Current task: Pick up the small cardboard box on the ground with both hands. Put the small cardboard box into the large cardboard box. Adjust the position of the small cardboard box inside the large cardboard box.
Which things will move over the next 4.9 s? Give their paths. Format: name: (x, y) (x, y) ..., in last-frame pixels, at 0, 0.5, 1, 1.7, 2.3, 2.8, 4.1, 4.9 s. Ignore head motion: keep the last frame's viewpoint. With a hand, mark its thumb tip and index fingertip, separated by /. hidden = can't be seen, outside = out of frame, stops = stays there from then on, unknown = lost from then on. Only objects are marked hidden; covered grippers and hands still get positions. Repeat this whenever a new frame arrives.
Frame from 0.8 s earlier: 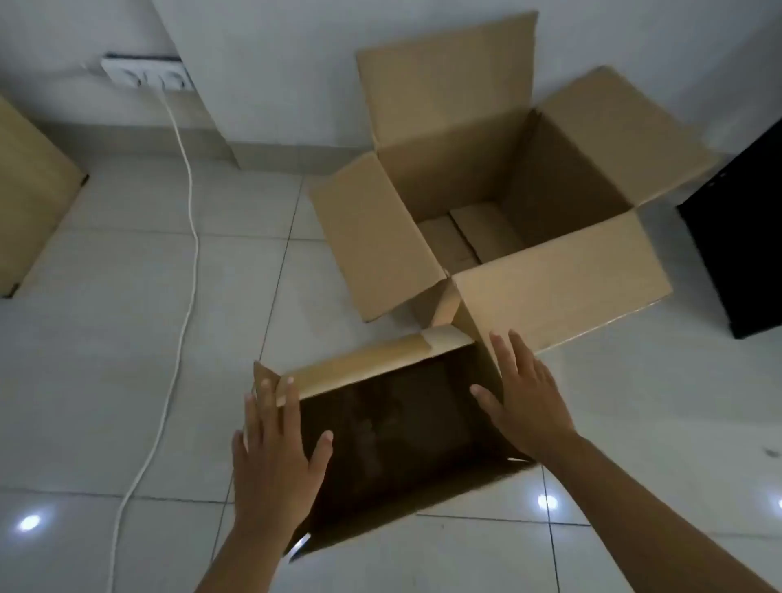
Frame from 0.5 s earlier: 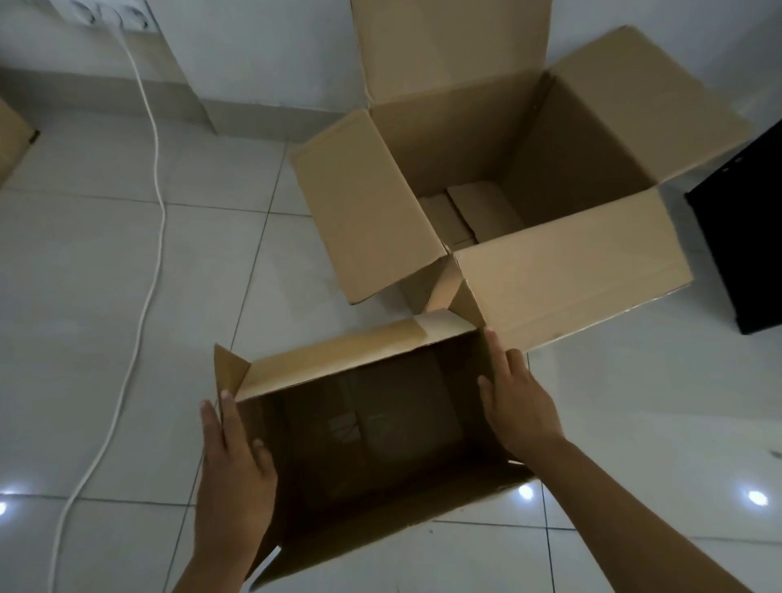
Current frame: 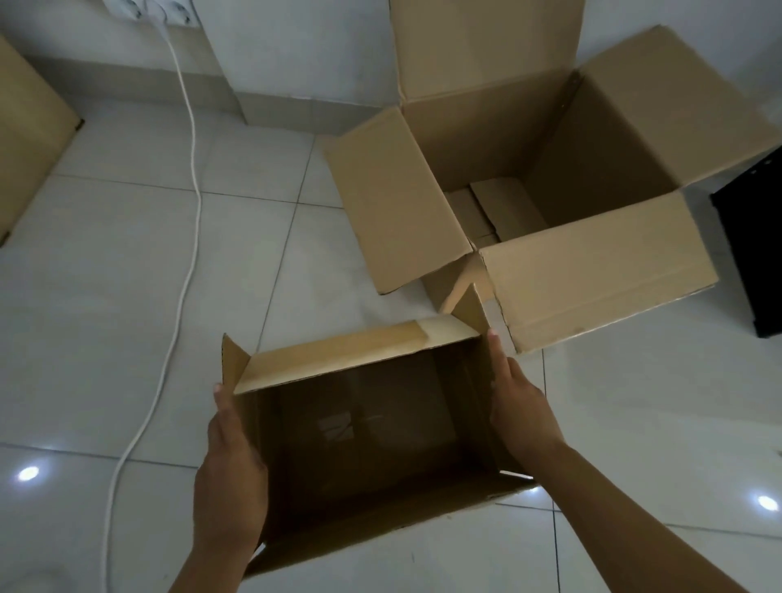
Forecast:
small cardboard box: (367, 428) (225, 418) outside outside (617, 64) (556, 165) (533, 191) (536, 179)
left hand: (247, 447)/(220, 386) outside outside outside (521, 45)/outside (490, 161)/(472, 122) (524, 150)/(502, 111) (520, 142)/(502, 116)
right hand: (490, 392)/(493, 327) (488, 329)/(495, 193) outside outside (747, 13)/outside (655, 129)/(659, 82) (617, 190)/(611, 178) (644, 163)/(635, 152)

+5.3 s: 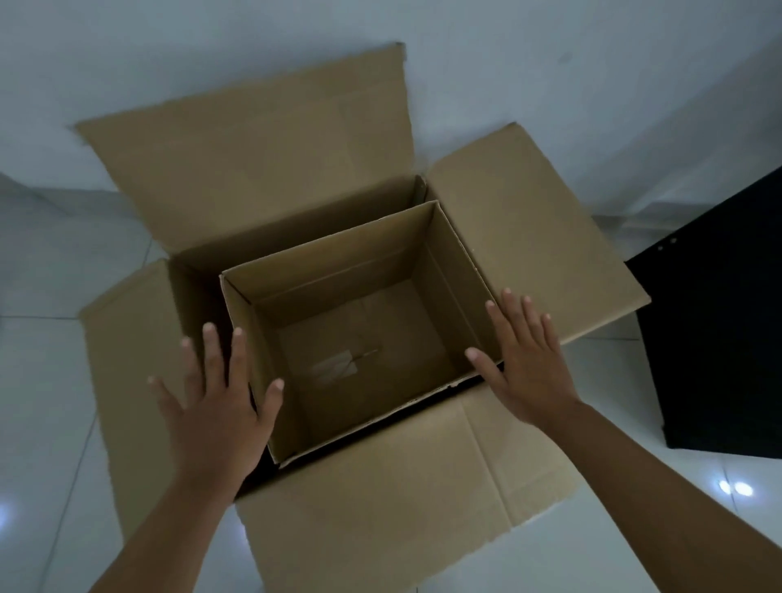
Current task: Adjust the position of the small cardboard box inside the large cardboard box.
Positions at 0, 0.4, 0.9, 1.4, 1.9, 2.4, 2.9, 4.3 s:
small cardboard box: (360, 333) (360, 333) (408, 325) (522, 333) (537, 331) (523, 322) (563, 325) (614, 302)
large cardboard box: (342, 330) (342, 341) (393, 322) (507, 331) (520, 326) (510, 317) (555, 318) (606, 298)
left hand: (279, 381)/(239, 340) (273, 389)/(225, 349) (328, 355)/(296, 305) (448, 347)/(437, 300) (458, 311)/(437, 256) (449, 207)/(412, 148) (496, 218)/(488, 157) (533, 268)/(517, 223)
right hand: (476, 352)/(496, 295) (467, 333)/(496, 280) (525, 354)/(555, 290) (646, 378)/(713, 350) (664, 373)/(755, 366) (679, 370)/(771, 365) (740, 381)/outside (709, 355)/(733, 325)

